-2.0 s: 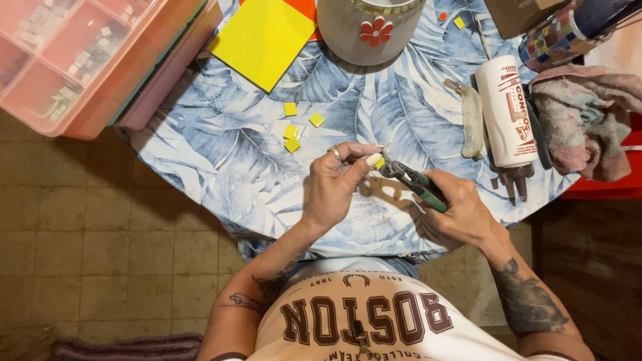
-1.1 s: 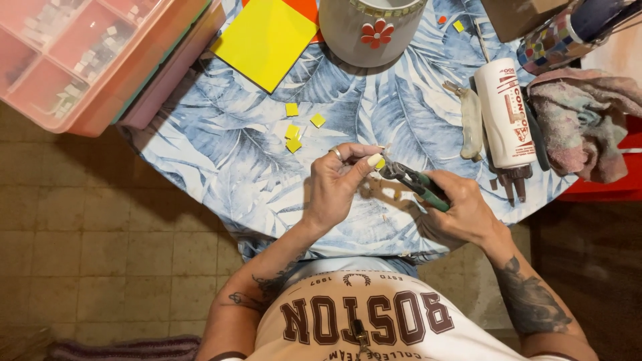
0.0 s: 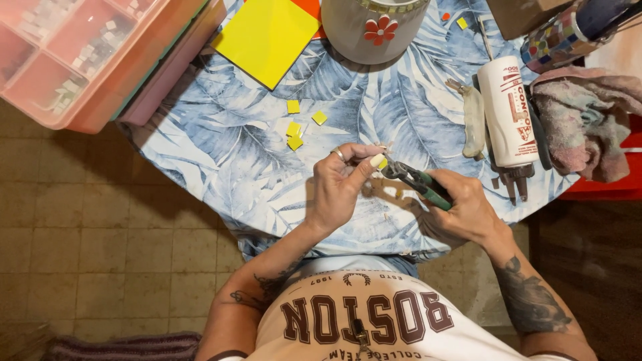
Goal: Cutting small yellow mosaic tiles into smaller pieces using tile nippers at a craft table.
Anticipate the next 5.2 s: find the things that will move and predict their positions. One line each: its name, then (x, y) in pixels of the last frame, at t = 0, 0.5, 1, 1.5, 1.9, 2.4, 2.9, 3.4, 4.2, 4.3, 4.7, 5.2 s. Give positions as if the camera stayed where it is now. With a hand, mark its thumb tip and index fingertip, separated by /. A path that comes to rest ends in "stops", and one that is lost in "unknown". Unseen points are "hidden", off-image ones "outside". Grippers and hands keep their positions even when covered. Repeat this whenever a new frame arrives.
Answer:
green-handled tile nippers: (416, 182) (416, 184) (418, 184) (419, 185) (419, 184) (455, 168) (451, 165) (454, 163) stops
small rounded yellow tile: (381, 163) (380, 166) (381, 166) (383, 169) (380, 164) (373, 154) (376, 151) (373, 144) (375, 149) (370, 155) (269, 148) (270, 143)
left hand: (376, 156)/(381, 149) (375, 160)/(380, 152) (377, 161)/(383, 151) (378, 163)/(384, 155) (373, 161)/(381, 152) (361, 147)/(372, 145) (365, 133)/(378, 142) (374, 153)/(382, 131) (372, 157)/(384, 136) (365, 157)/(372, 144) (256, 148)/(260, 141) (237, 140)/(245, 129)
right hand: (424, 198)/(421, 180) (424, 203)/(420, 178) (426, 206)/(422, 180) (426, 203)/(422, 189) (424, 201)/(425, 189) (437, 184)/(431, 179) (435, 187)/(432, 178) (438, 184)/(433, 174) (433, 185)/(431, 176) stops

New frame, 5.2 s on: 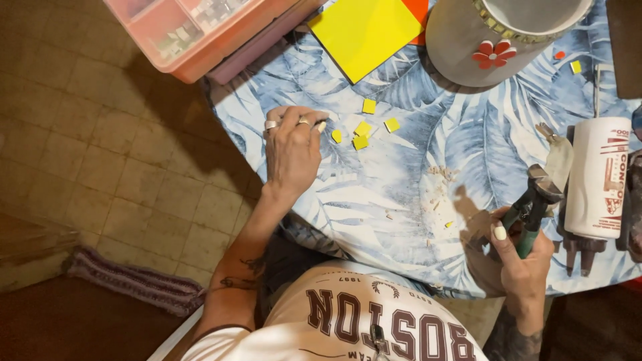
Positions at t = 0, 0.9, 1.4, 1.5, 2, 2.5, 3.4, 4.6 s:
green-handled tile nippers: (530, 212) (527, 213) (524, 214) (520, 211) (511, 222) (486, 212) (486, 216) (481, 215)
small yellow mosaic tile: (392, 124) (392, 124) (392, 128) (398, 133) (436, 167) (447, 178) (453, 186) (453, 184)
left hand: (313, 126)/(324, 117) (382, 152)/(367, 126) (389, 128)/(398, 120) (395, 132)/(400, 132) (445, 163)/(453, 156) (458, 175)/(468, 170) (465, 182)/(478, 181) (454, 175)/(451, 194)
right hand: (495, 229)/(495, 215) (499, 229)/(497, 216) (495, 232)/(495, 218) (491, 233)/(492, 219) (493, 245)/(504, 225) (493, 240)/(500, 215) (494, 244)/(496, 221) (491, 246)/(493, 217)

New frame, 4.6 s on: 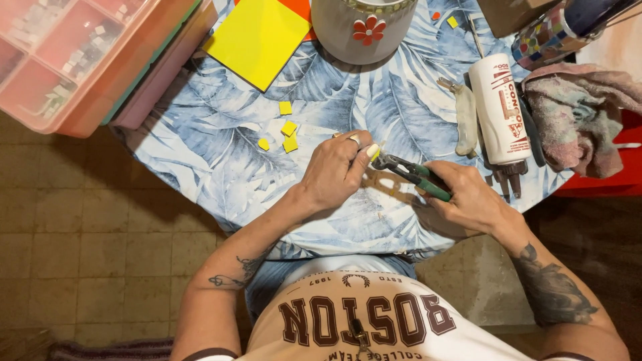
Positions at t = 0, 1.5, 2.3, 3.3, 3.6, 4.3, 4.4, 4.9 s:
small yellow mosaic tile: (375, 154) (375, 160) (373, 168) stops
left hand: (364, 146)/(368, 163) (364, 154)/(368, 169) (363, 157)/(374, 169) stops
right hand: (429, 199)/(423, 172) (426, 198)/(421, 171) (425, 199)/(420, 173) (417, 201)/(412, 188) (422, 204)/(415, 186) stops

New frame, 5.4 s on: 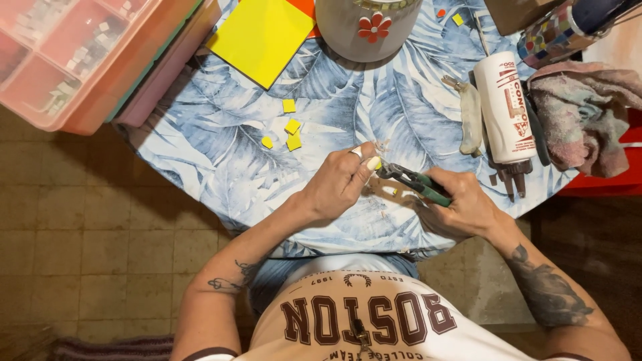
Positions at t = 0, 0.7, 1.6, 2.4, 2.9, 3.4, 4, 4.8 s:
left hand: (368, 159)/(372, 174) (366, 161)/(380, 166) (368, 157)/(388, 150) (366, 161)/(387, 150) (369, 157)/(384, 161) (369, 162)/(384, 165) (373, 158)/(380, 167) (375, 157)/(377, 169)
right hand: (421, 200)/(418, 187) (427, 199)/(418, 178) (431, 201)/(421, 173) (427, 200)/(421, 180) (430, 201)/(422, 176) (428, 198)/(421, 175) (429, 198)/(425, 179) (429, 199)/(424, 180)

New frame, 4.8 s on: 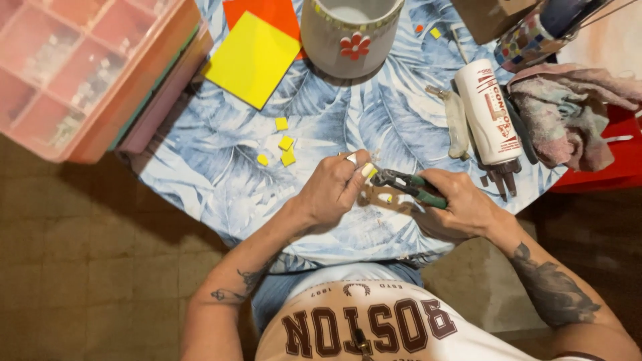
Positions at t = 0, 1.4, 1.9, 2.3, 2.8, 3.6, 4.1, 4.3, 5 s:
right hand: (421, 204)/(416, 186) (418, 199)/(410, 174) (417, 192)/(413, 175) (422, 199)/(416, 178) (422, 205)/(411, 178) (421, 199)/(415, 180) (419, 201)/(416, 188) (422, 201)/(418, 185) (426, 198)/(418, 172)

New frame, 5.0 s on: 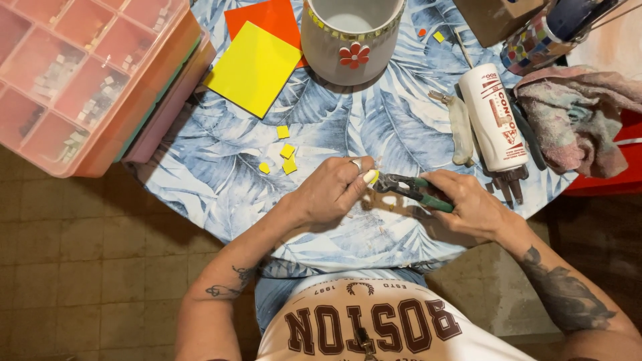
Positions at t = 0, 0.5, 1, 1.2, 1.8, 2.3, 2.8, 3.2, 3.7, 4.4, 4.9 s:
right hand: (426, 208)/(419, 181) (426, 206)/(421, 193) (427, 207)/(420, 185) (425, 207)/(420, 189) (425, 208)/(423, 196) (428, 212)/(418, 184) (423, 209)/(419, 191) (423, 212)/(421, 196) (430, 212)/(418, 184) (422, 210)/(421, 201) (426, 213)/(417, 189)

